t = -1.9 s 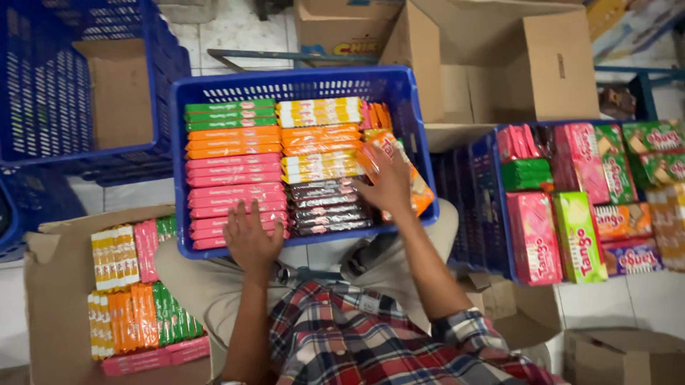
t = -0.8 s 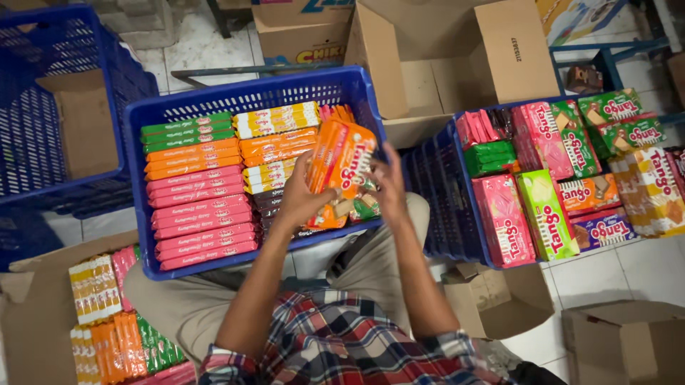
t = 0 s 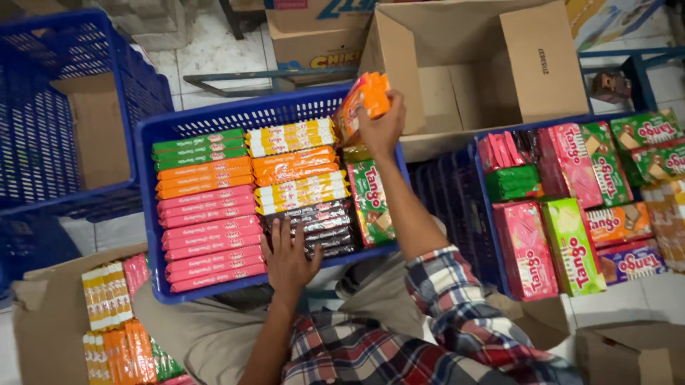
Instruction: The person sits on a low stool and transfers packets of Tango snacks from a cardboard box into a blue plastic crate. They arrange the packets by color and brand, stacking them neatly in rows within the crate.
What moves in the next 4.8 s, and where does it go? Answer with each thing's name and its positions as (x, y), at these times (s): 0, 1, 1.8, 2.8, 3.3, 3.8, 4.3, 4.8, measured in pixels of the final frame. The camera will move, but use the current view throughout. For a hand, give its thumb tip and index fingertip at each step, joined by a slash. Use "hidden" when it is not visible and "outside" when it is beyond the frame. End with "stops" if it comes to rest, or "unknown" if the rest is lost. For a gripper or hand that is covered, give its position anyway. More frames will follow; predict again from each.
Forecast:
bunch of orange Tango packets: (361, 107) (344, 107) stops
bunch of orange Tango packets: hidden hidden (194, 344) (194, 344) (196, 329) (189, 340) (175, 356) outside
left hand: (319, 245)/(301, 224) (321, 244)/(301, 225) (257, 302)/(257, 307) (209, 356)/(210, 359) (218, 358)/(208, 359) (191, 335)/(183, 337) (194, 343)/(178, 347) outside
right hand: (358, 106)/(387, 92) (339, 132)/(354, 96) (203, 311)/(191, 307) (178, 359)/(176, 351) (170, 356)/(169, 351) (168, 360)/(166, 355) (171, 360)/(168, 354) (156, 374)/(149, 332)

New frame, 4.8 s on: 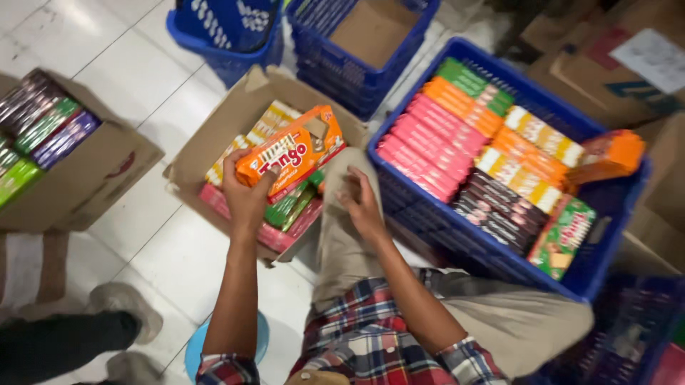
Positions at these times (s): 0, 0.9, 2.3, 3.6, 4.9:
bunch of orange Tango packets: (291, 152) outside (620, 169) hidden hidden
bunch of green Tango packets: (289, 205) (289, 205) (289, 205) (289, 205) (283, 175)
left hand: (277, 171)/(247, 150) (486, 210)/(484, 189) (486, 206)/(482, 188) (285, 229)/(279, 222) (280, 185)/(280, 188)
right hand: (336, 189)/(349, 161) outside (601, 163)/(627, 162) (312, 214)/(318, 205) (311, 204)/(315, 200)

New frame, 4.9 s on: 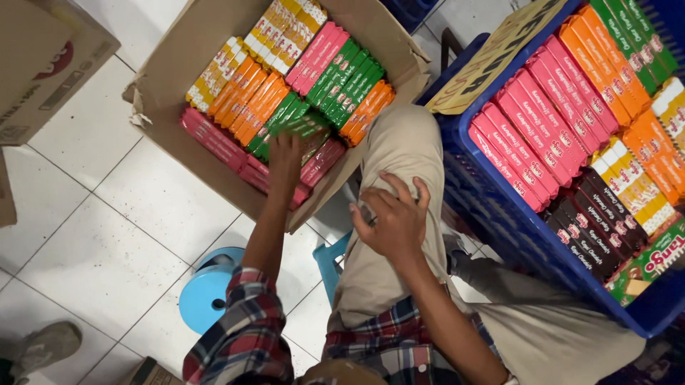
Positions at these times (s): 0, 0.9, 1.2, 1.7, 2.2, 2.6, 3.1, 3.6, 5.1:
bunch of green Tango packets: (303, 130) (298, 137) (310, 155) (601, 280) outside outside outside outside outside
left hand: (296, 142)/(296, 146) (311, 153)/(290, 125) (304, 171)/(284, 131) (540, 244)/(544, 165) (555, 230)/(571, 210) (579, 237)/(581, 200) (586, 243)/(589, 203) (535, 201)/(527, 203) (285, 170)/(246, 173)
right hand: (355, 203)/(361, 199) (354, 202)/(361, 200) (361, 212)/(373, 192) (613, 309)/outside outside outside (672, 212)/outside (555, 186)/(583, 164) (367, 179)/(376, 164)

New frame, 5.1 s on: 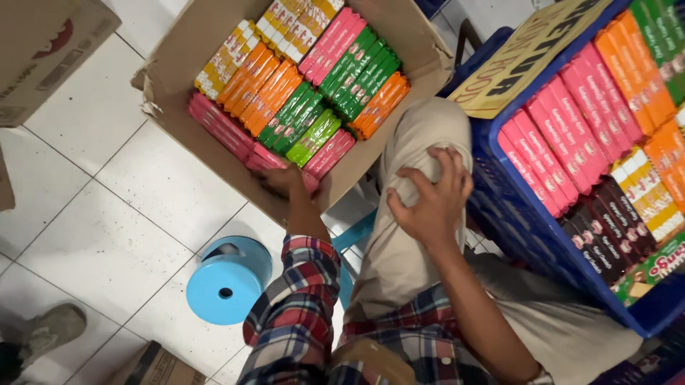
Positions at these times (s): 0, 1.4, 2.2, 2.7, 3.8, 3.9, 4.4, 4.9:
bunch of pink Tango packets: (276, 167) outside outside outside (672, 284) stops
bunch of green Tango packets: (291, 119) (291, 119) (291, 119) (291, 119) (291, 119) (291, 119) (302, 108) (305, 109)
left hand: (296, 165)/(257, 167) (529, 234)/(539, 224) (525, 237)/(542, 223) (524, 239)/(545, 223) (307, 180)/(303, 178) (307, 176)/(293, 168) (306, 138)/(290, 108) (311, 141)/(285, 119)
right hand: (391, 188)/(401, 175) (666, 311)/outside (659, 277)/outside (630, 277)/outside (378, 203)/(389, 179) (382, 197)/(392, 179) (374, 182)/(387, 170) (370, 181)/(390, 171)

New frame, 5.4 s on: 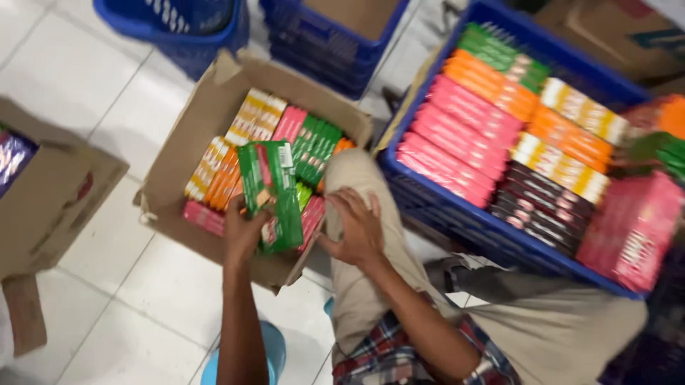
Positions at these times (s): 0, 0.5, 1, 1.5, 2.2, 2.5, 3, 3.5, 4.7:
bunch of green Tango packets: (270, 195) (471, 201) (536, 163) (428, 155) (449, 166) stops
bunch of orange Tango packets: (233, 184) (233, 184) (233, 184) (233, 184) (233, 184) (233, 184) (255, 188) (243, 201) (460, 113)
left hand: (271, 211)/(251, 196) (436, 216)/(423, 184) (412, 191)/(388, 163) (392, 194)/(366, 163) (275, 228)/(266, 222) (261, 217)/(243, 202) (259, 213)/(242, 199) (254, 209)/(238, 201) (411, 210)/(383, 175)
right hand: (317, 236)/(325, 196) (467, 225)/(459, 204) (513, 201)/(542, 140) (432, 195)/(427, 146) (327, 230)/(326, 208) (321, 219)/(326, 205) (319, 215)/(326, 205) (318, 220)/(324, 204) (457, 151)/(454, 104)

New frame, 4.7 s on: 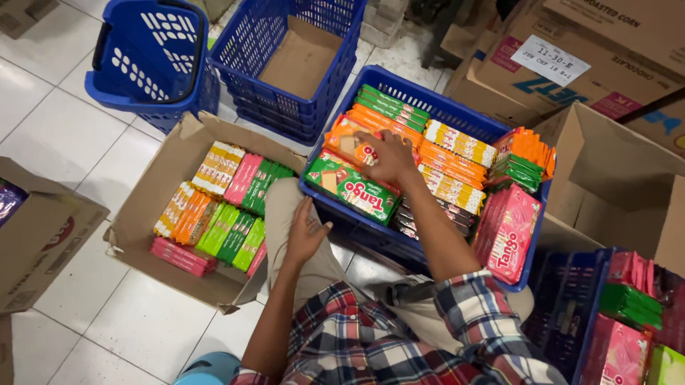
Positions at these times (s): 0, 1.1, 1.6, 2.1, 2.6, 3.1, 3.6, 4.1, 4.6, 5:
bunch of pink Tango packets: (182, 257) (182, 257) (175, 255) (186, 261) (163, 251) (187, 250) (252, 181) (400, 111) (372, 108) (368, 116)
left hand: (332, 225)/(311, 197) (237, 259)/(229, 262) (206, 260)/(193, 269) (221, 268)/(221, 272) (188, 261)/(191, 266) (177, 252)/(178, 255) (283, 222)/(280, 219) (328, 183)/(309, 161) (334, 190)/(301, 163) (335, 194)/(302, 166)
right hand: (361, 173)/(357, 137) (271, 253)/(270, 237) (258, 237)/(264, 226) (253, 235)/(257, 225) (252, 234)/(255, 223) (247, 238)/(255, 225) (259, 173)/(274, 157) (393, 141)/(422, 74) (380, 148)/(372, 87) (357, 129)/(373, 107)

